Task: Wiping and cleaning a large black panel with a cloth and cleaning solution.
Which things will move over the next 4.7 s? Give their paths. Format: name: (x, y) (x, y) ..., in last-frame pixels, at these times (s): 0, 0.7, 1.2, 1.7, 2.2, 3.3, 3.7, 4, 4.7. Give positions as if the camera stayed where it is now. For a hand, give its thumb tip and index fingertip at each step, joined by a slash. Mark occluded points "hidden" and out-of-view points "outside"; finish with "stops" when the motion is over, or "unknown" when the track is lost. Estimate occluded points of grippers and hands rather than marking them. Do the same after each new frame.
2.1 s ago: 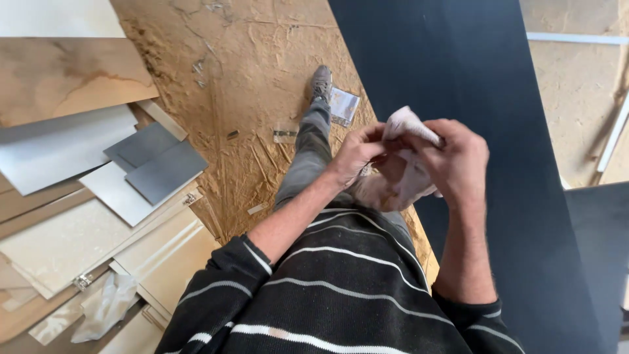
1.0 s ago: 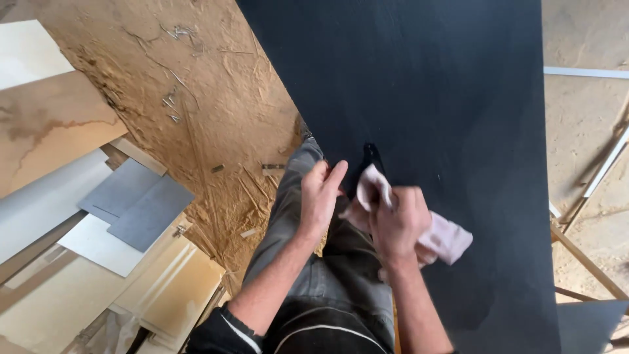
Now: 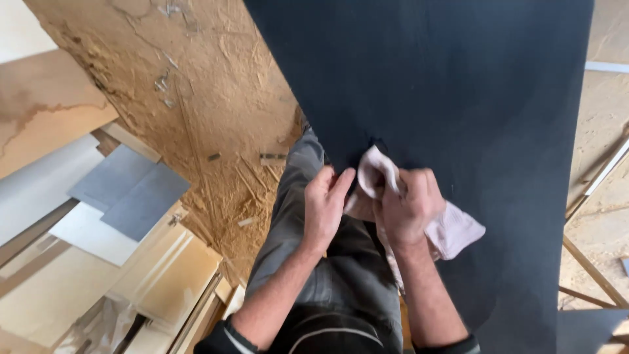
pale pink cleaning cloth: (405, 206) (408, 220) (404, 193) (401, 228) (390, 206) (380, 202) (377, 199) (378, 190) (375, 231)
left hand: (351, 168)/(347, 182) (351, 170)/(345, 186) (348, 174)/(346, 186) (349, 169)/(341, 187) (350, 173)/(345, 188) (352, 174)/(343, 190) (352, 169)/(340, 187) (353, 172)/(348, 182) (301, 165)/(348, 162)
right hand: (397, 172)/(398, 177) (395, 181)/(398, 188) (392, 158)/(394, 166) (391, 176)/(394, 183) (385, 161)/(398, 186) (389, 163)/(400, 185) (388, 163)/(395, 178) (387, 159)/(394, 176) (366, 185)/(378, 194)

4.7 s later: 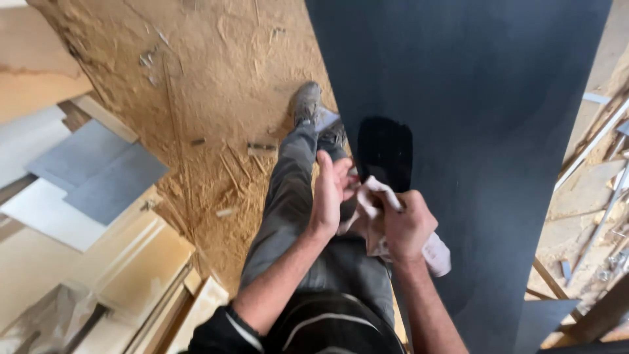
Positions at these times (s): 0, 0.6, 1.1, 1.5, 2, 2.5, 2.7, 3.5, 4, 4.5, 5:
pale pink cleaning cloth: (388, 224) (391, 197) (409, 228) (415, 232) (411, 211) (404, 211) (404, 197) (394, 186) (398, 190) (400, 202) (420, 163)
left hand: (318, 156)/(362, 158) (327, 157)/(364, 162) (332, 162)/(355, 161) (363, 172)/(366, 184) (365, 174)/(366, 186) (365, 174)/(366, 185) (365, 175)/(363, 188) (363, 175)/(361, 187) (367, 181)/(365, 188) (368, 178)/(367, 185) (366, 179)/(366, 183)
right hand: (382, 180)/(393, 189) (383, 149)/(397, 168) (429, 185)/(439, 207) (418, 183)/(432, 205) (416, 172)/(428, 194) (412, 159)/(424, 182) (412, 157)/(425, 179) (408, 155)/(418, 169) (409, 161)/(422, 178) (408, 162)/(421, 178) (437, 113)/(457, 143)

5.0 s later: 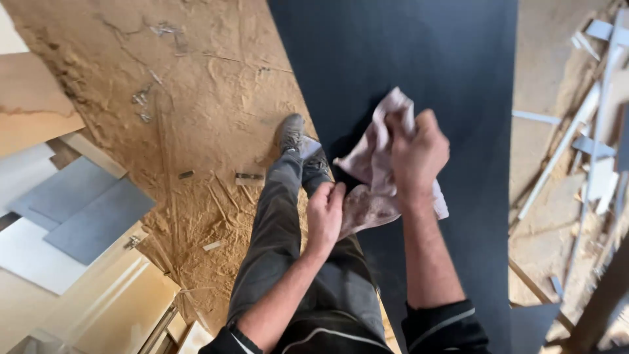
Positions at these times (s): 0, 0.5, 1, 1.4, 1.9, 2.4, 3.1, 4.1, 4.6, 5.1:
pale pink cleaning cloth: (386, 165) (386, 220) (411, 248) (410, 228) (410, 240) (408, 238) (426, 214) (413, 254) (409, 239) (400, 222)
left hand: (341, 185)/(342, 189) (344, 188)/(343, 200) (345, 183)/(348, 193) (346, 186)/(348, 194) (345, 184)/(346, 192) (343, 181)/(343, 188) (341, 180)/(307, 151) unknown
right hand: (396, 122)/(415, 145) (408, 177)/(423, 194) (431, 213)/(439, 232) (436, 198)/(437, 213) (437, 199)/(441, 211) (432, 200)/(436, 210) (444, 195)/(468, 197) (394, 245)/(418, 227) (389, 231)/(411, 213) (387, 214)/(407, 191)

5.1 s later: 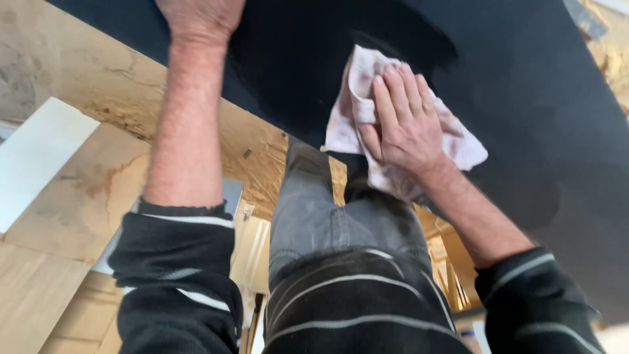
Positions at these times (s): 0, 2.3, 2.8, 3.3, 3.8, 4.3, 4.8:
pale pink cleaning cloth: (395, 126) (343, 99) (381, 127) (450, 159) (443, 153) (437, 139) (429, 128)
right hand: (377, 123)/(389, 83) (301, 94)/(306, 49) (349, 139)/(346, 105) (410, 158)/(421, 122) (402, 153)/(411, 116) (383, 139)/(402, 92) (390, 127)/(401, 85)

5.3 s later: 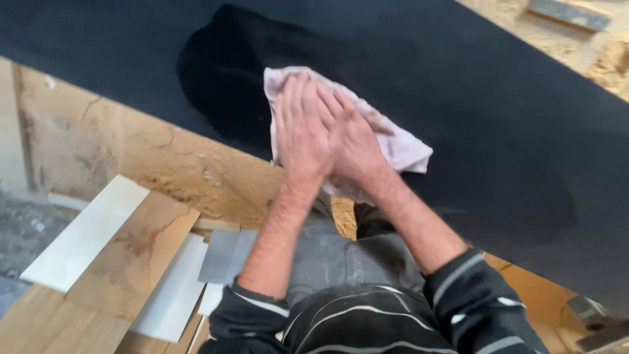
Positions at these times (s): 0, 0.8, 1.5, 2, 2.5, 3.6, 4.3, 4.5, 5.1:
pale pink cleaning cloth: (342, 133) (392, 165) (413, 189) (339, 148) (288, 117) (276, 127) (303, 144) (306, 155) (262, 122)
left hand: (347, 109)/(309, 77) (397, 155)/(367, 118) (399, 181)/(385, 142) (323, 141)/(291, 108) (243, 157)/(216, 153) (252, 148)/(266, 157) (248, 147)/(258, 166) (252, 149)/(262, 166) (251, 155)/(263, 166)
right hand: (319, 142)/(312, 105) (359, 171)/(357, 134) (380, 187)/(377, 156) (307, 162)/(291, 124) (240, 104)/(228, 73) (239, 116)/(222, 99) (272, 145)/(263, 130) (268, 152)/(258, 133) (237, 112)/(217, 100)

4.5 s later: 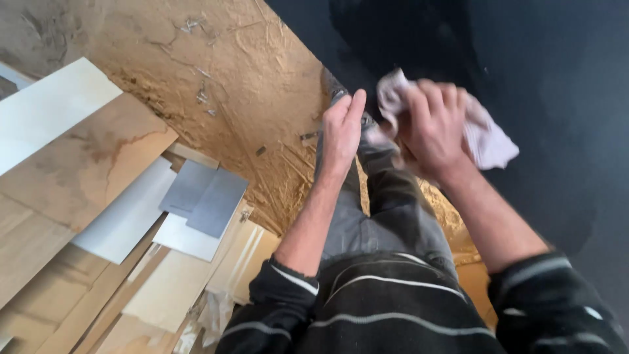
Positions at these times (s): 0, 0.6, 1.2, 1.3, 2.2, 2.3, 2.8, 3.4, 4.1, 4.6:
pale pink cleaning cloth: (440, 126) (407, 72) (394, 38) (405, 53) (504, 184) (497, 167) (528, 154) (531, 142) (523, 134) (529, 137)
left hand: (359, 96)/(355, 119) (357, 103)/(358, 119) (359, 100)/(365, 116) (360, 103)/(368, 116) (357, 96)/(351, 116) (363, 104)/(350, 106) (483, 119)/(499, 92) (468, 107)/(493, 75) (472, 113)/(489, 77) (475, 118)/(492, 83)
right hand: (386, 107)/(395, 82) (377, 49)/(371, 26) (397, 1)/outside unknown

